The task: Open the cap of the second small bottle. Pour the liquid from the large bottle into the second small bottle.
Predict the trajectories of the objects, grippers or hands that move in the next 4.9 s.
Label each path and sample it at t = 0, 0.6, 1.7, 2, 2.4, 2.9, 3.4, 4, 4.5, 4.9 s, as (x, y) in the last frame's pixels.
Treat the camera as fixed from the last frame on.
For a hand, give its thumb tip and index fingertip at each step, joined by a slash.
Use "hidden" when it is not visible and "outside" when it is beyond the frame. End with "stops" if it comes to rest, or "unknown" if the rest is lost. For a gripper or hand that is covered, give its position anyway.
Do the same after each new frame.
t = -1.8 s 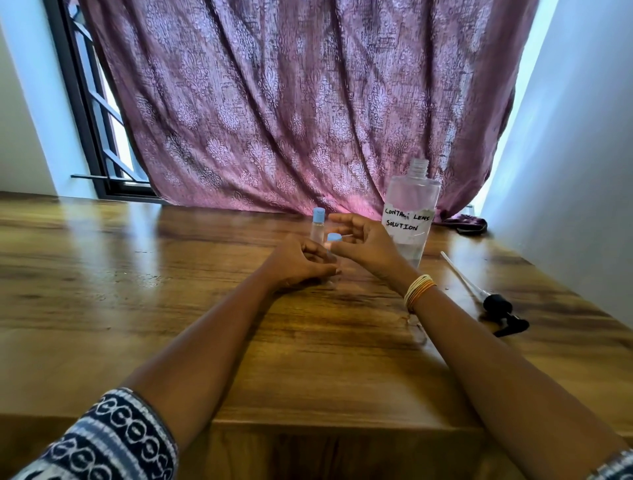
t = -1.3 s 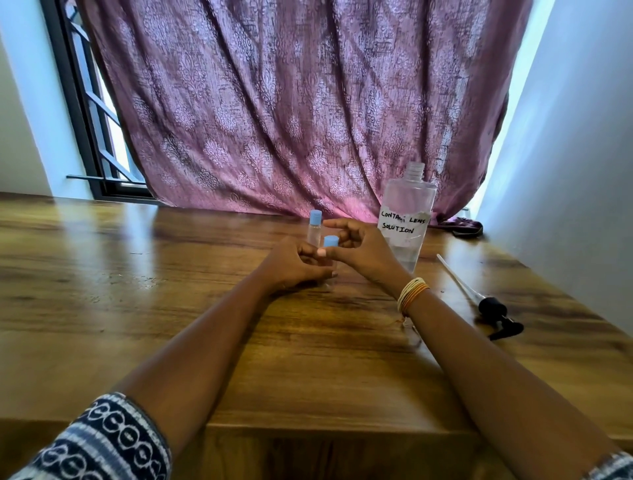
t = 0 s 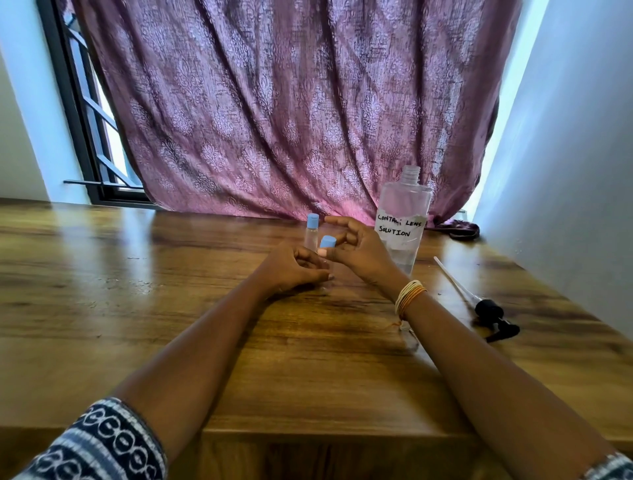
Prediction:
small light blue cap: (327, 242) (338, 247) (337, 271) stops
large clear bottle labelled contact lens solution: (402, 223) (402, 223) (402, 223) (403, 232) (393, 231) (385, 235) (383, 241) (385, 240) stops
left hand: (330, 277)/(327, 270) (321, 275)/(314, 269) (324, 276)/(320, 268) (325, 275)/(321, 267) (328, 274)/(327, 258) (327, 259)/(328, 253) (334, 264)/(334, 258) stops
right hand: (322, 254)/(327, 224) (336, 253)/(329, 240) (390, 213)/(438, 194) (382, 228)/(414, 206) (372, 242)/(396, 195) (375, 262)/(376, 213) (369, 261)/(365, 219) (364, 256)/(365, 217) (367, 252)/(364, 214) (369, 247)/(365, 212)

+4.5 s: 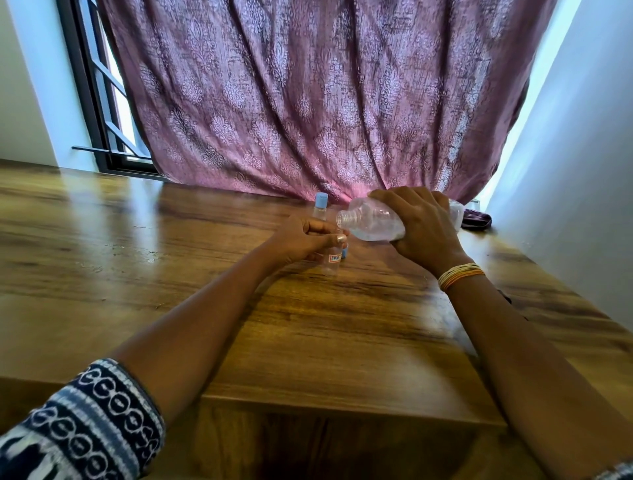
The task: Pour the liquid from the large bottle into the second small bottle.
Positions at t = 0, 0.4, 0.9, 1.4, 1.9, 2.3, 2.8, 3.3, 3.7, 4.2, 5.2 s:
large clear bottle labelled contact lens solution: (398, 220) (399, 218) (400, 217) (402, 215) (402, 214) (402, 214) (403, 214) (402, 214) (403, 213) (403, 213) (383, 212)
left hand: (339, 241)/(341, 237) (339, 242)/(340, 238) (339, 242)/(341, 236) (339, 242)/(341, 237) (339, 242)/(341, 236) (339, 243)/(342, 237) (341, 243)/(345, 237) (340, 243)/(343, 237) (338, 242)/(343, 234) (339, 242)/(343, 235) (337, 260)/(341, 241)
right hand: (376, 235)/(375, 195) (377, 229)/(376, 194) (379, 228)/(376, 193) (384, 224)/(379, 192) (391, 223)/(381, 191) (387, 223)/(381, 190) (390, 224)/(380, 189) (389, 224)/(380, 189) (389, 221)/(381, 188) (387, 222)/(380, 189) (375, 238)/(381, 189)

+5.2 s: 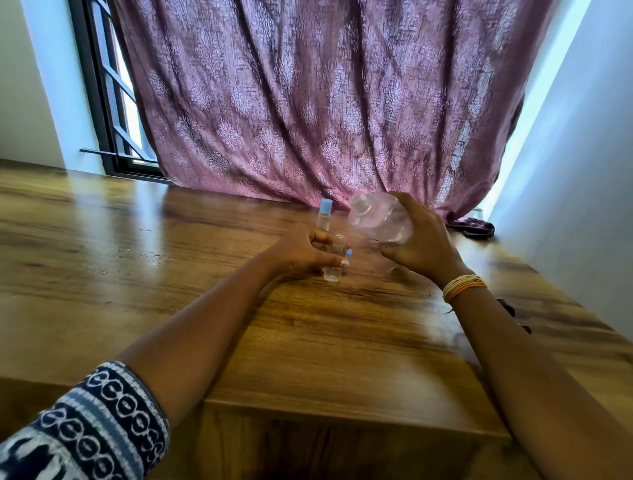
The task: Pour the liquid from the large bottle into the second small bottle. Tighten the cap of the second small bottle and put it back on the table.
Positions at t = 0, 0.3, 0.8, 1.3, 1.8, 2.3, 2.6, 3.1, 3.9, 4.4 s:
small light blue cap: (348, 254) (348, 254) (348, 254) (348, 254) (348, 254) (356, 239) (362, 228) (350, 232) stops
large clear bottle labelled contact lens solution: (388, 220) (409, 223) (410, 226) (414, 216) (418, 212) stops
left hand: (341, 266)/(345, 248) (340, 268)/(346, 250) (342, 269)/(346, 252) (341, 271)/(346, 252) (335, 268)/(339, 250) (340, 262)/(341, 252) (346, 264)/(349, 255) (348, 265)/(356, 257) stops
right hand: (379, 245)/(385, 197) (391, 226)/(417, 188) (396, 266)/(410, 218) (402, 268)/(416, 241) (358, 260)/(349, 234) (355, 241)/(352, 243) (354, 233)/(362, 221) (350, 228)/(349, 222) (345, 238)/(346, 224) (345, 243)/(346, 216)

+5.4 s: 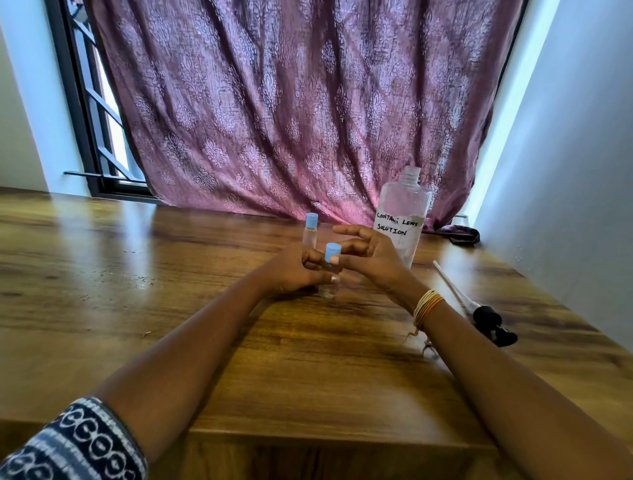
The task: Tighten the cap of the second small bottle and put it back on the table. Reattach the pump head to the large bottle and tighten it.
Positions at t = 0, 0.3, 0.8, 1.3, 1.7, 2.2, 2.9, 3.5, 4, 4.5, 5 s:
small clear bottle: (329, 279) (330, 280) (329, 279) (327, 277) (330, 268) (326, 248) (326, 248) hidden hidden hidden hidden
small light blue cap: (333, 252) (334, 253) (333, 253) (330, 250) (334, 242) (329, 229) (329, 229) hidden hidden hidden hidden
large clear bottle labelled contact lens solution: (401, 222) (401, 222) (401, 222) (401, 222) (401, 222) (401, 222) (401, 222) (401, 230) (386, 245) (372, 253) (370, 253)
black pump head with white tube: (485, 317) (485, 317) (485, 317) (485, 317) (485, 317) (485, 317) (485, 317) (486, 264) (492, 189) (513, 95) outside
left hand: (336, 280)/(340, 274) (335, 281)/(339, 274) (335, 279)/(338, 276) (329, 289)/(325, 282) (320, 290)/(315, 267) (318, 284)/(317, 269) (397, 210)/(392, 201) (434, 216)/(410, 192) (425, 224)/(396, 210) (405, 186)/(377, 208) (393, 189)/(382, 207)
right hand: (334, 264)/(335, 233) (337, 262)/(332, 229) (333, 260)/(329, 240) (330, 276)/(329, 251) (324, 271)/(331, 256) (323, 273)/(343, 252) (456, 301)/(459, 286) (469, 250)/(464, 246) (485, 217)/(468, 189) (497, 77)/(485, 91) outside

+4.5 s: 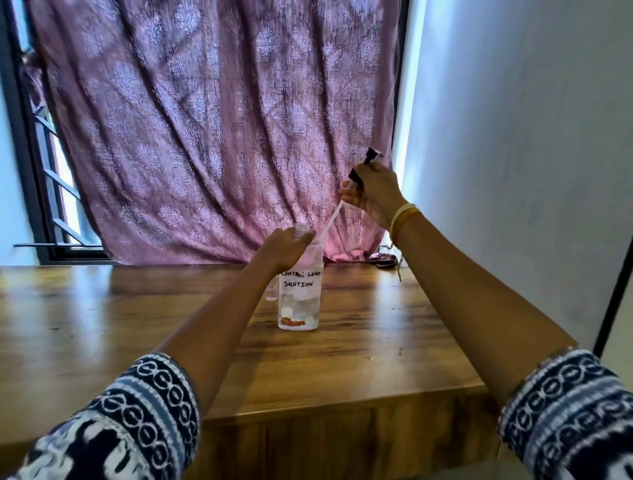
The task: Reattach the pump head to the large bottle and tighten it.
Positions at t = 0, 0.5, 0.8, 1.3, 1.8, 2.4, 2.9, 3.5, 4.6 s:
black pump head with white tube: (358, 176) (352, 110) (338, 128) (309, 199) (302, 218) (299, 217) (301, 226) stops
left hand: (315, 231)/(302, 248) (310, 234)/(306, 246) (311, 234)/(305, 243) (312, 234)/(304, 252) (313, 239)/(303, 239) (312, 246)/(298, 236) (315, 248)/(299, 237) (315, 248)/(300, 235) (318, 261)/(298, 235)
right hand: (354, 163)/(350, 171) (352, 94)/(345, 112) (335, 118)/(330, 137) (303, 192)/(307, 203) (286, 221)/(306, 225) (291, 227)/(288, 215) (297, 227)/(290, 214) (302, 225)/(291, 219) (299, 243)/(299, 223)

